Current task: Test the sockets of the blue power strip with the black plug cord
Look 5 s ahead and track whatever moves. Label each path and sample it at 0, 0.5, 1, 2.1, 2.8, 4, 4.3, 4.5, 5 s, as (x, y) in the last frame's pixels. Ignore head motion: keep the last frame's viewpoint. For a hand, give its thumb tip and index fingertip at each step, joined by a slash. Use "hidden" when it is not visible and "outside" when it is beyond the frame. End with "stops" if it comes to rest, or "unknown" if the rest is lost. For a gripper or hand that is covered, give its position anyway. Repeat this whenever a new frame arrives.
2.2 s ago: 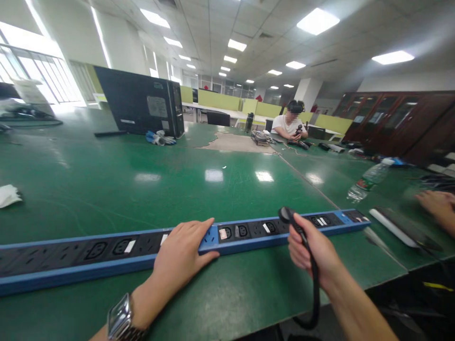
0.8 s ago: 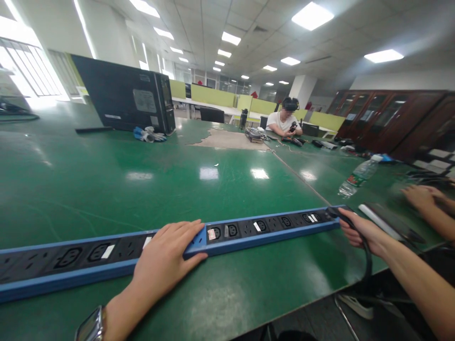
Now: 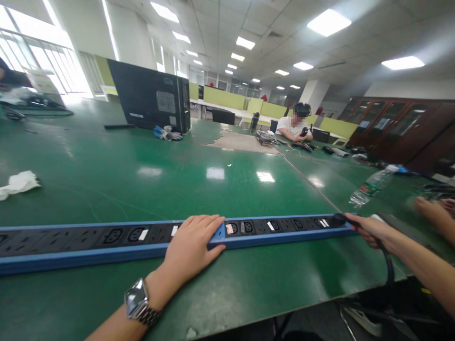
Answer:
black power cord with plug: (340, 220) (370, 193) (157, 211) (150, 239) (201, 226) (258, 229) (270, 224) stops
left hand: (228, 240)/(232, 217) (227, 239)/(234, 208) (179, 217)/(176, 193) (153, 235)/(178, 221) (213, 226)/(222, 211) (261, 231)/(271, 212) (252, 233)/(258, 206) (249, 234)/(250, 213) (249, 234)/(249, 218)
right hand: (351, 210)/(362, 224) (381, 200)/(382, 210) (256, 241)/(251, 242) (278, 226)/(280, 215) (278, 225)/(279, 215) (270, 232)/(267, 242) (277, 223)/(278, 242) stops

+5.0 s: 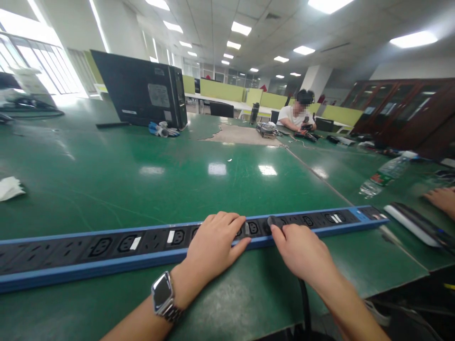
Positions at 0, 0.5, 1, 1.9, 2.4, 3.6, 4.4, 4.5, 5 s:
black power cord with plug: (274, 224) (317, 202) (321, 218) (355, 211) hidden (139, 238) (160, 223) (197, 227) (216, 226)
left hand: (255, 236)/(254, 218) (257, 236)/(254, 215) (257, 236)/(255, 215) (257, 236)/(254, 216) (257, 236)/(255, 211) (155, 244)/(159, 222) (181, 234)/(180, 213) (211, 232)/(210, 215) (232, 230)/(230, 217)
right hand: (281, 223)/(287, 242) (324, 202)/(331, 228) (331, 214)/(342, 232) (364, 208)/(377, 224) unknown

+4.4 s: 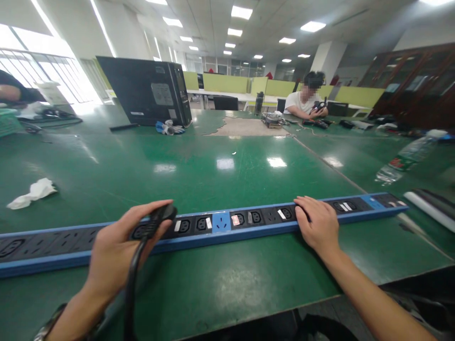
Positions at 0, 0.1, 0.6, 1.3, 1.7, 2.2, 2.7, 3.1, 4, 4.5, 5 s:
black power cord with plug: (166, 213) (200, 216) (218, 216) (271, 210) (274, 213) (272, 217) (304, 181) (333, 205) (371, 202) (366, 200) (216, 218)
left hand: (185, 222)/(184, 204) (212, 221)/(211, 205) (233, 219)/(232, 208) (279, 216)/(282, 182) (260, 228)/(255, 203) (261, 232)/(255, 208) (261, 230)/(255, 207) (261, 230)/(255, 207) (261, 230)/(254, 207) (260, 230)/(253, 206) (220, 225)/(227, 197)
right hand: (306, 206)/(302, 200) (306, 206)/(302, 200) (306, 205)/(302, 200) (281, 207)/(280, 205) (280, 206)/(285, 207) (289, 201)/(291, 207) (310, 181)/(312, 183) (340, 200)/(342, 203) (381, 196)/(381, 198) (377, 190)/(379, 192) (276, 228)/(276, 225)

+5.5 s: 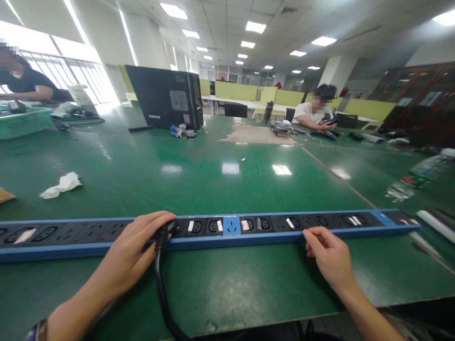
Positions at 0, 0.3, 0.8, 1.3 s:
black power cord with plug: (166, 231) (173, 228) (175, 228) (235, 220)
left hand: (174, 233)/(185, 215) (180, 228)/(194, 215) (179, 228)/(195, 215) (238, 220)/(246, 209)

